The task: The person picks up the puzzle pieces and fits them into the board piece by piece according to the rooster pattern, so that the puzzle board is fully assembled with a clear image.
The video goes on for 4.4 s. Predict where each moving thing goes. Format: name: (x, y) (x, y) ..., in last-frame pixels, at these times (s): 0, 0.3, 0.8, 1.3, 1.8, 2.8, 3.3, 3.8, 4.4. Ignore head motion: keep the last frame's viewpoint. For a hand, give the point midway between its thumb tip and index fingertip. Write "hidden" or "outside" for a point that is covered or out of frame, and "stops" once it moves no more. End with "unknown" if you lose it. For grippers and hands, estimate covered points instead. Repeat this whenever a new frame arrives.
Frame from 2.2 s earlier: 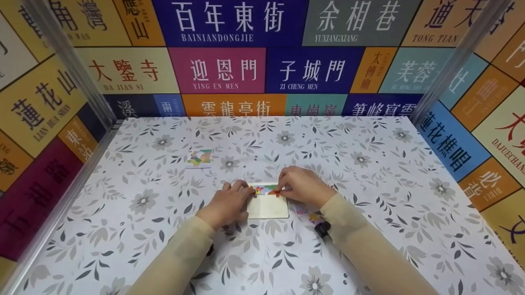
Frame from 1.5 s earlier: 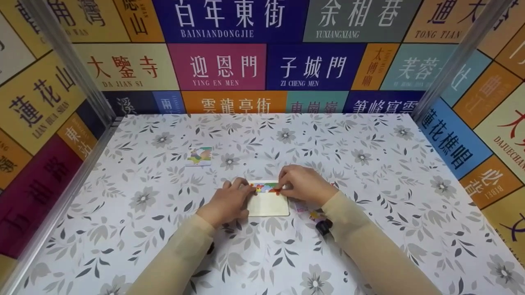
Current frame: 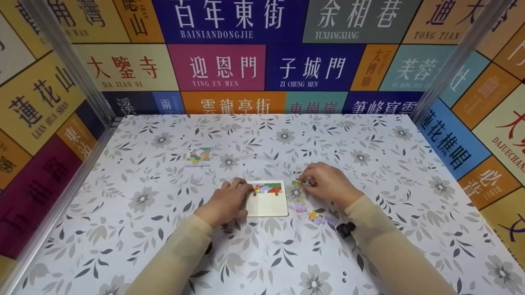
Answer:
green, yellow and purple puzzle piece: (297, 183) (297, 183) (297, 183) (297, 183) (294, 184) (288, 186) (278, 191) (271, 196) (260, 199)
right hand: (306, 181) (305, 179) (304, 178) (304, 179) (303, 180) (294, 184) (288, 188) (280, 191) (269, 195)

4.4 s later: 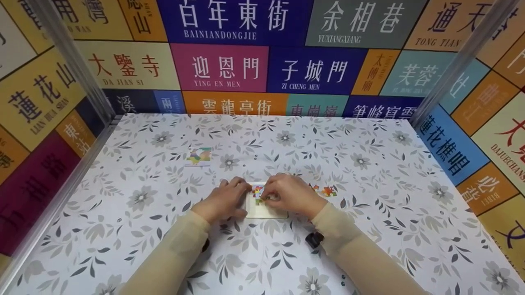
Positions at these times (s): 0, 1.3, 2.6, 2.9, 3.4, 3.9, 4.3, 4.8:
right hand: (269, 196) (262, 197) (262, 198) (266, 193) (283, 189) (294, 188) (300, 187) (308, 184)

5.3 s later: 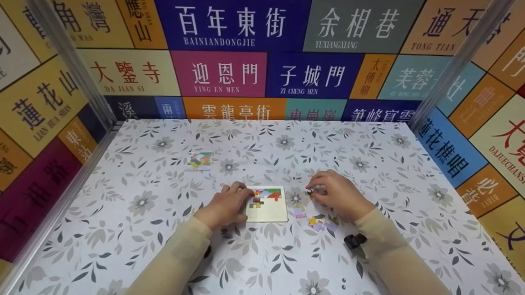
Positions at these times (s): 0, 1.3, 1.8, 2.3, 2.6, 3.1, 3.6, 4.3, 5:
green multicolored puzzle piece: (312, 191) (311, 193) (310, 194) (307, 196) (303, 196) (300, 198) (296, 199) (285, 202) (270, 206)
right hand: (314, 188) (318, 190) (318, 192) (315, 192) (312, 193) (308, 193) (304, 195) (293, 199) (278, 200)

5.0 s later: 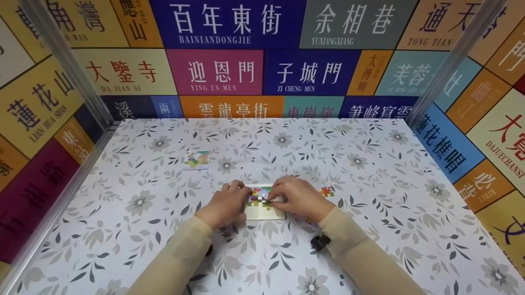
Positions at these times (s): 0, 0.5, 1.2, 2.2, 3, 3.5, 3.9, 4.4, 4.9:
right hand: (276, 198) (272, 197) (270, 199) (298, 194) (321, 190) (331, 189) stops

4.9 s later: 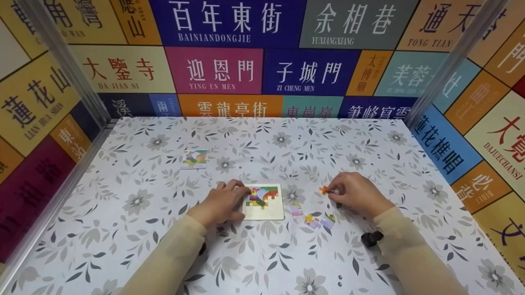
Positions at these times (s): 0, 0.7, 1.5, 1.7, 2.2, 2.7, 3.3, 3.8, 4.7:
orange puzzle piece: (325, 190) (322, 191) (310, 193) (305, 193) (293, 194) (282, 197) (273, 200) stops
right hand: (333, 190) (331, 192) (319, 193) (315, 193) (303, 194) (292, 196) (283, 200) stops

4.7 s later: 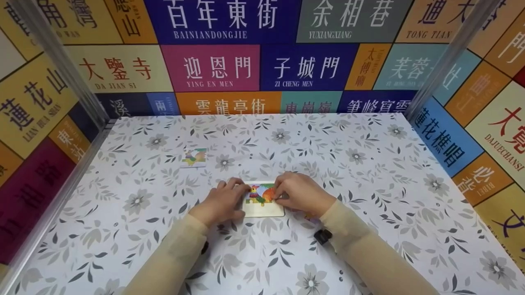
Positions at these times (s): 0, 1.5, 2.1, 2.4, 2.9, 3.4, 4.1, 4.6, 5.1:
pink and lilac puzzle piece: (296, 208) (296, 208) (296, 208) (296, 208) (297, 208) (296, 204) (291, 199) (285, 199) (277, 201)
right hand: (279, 196) (299, 197) (301, 203) (301, 204) (305, 204) (303, 201) (299, 199) (294, 199) (284, 201)

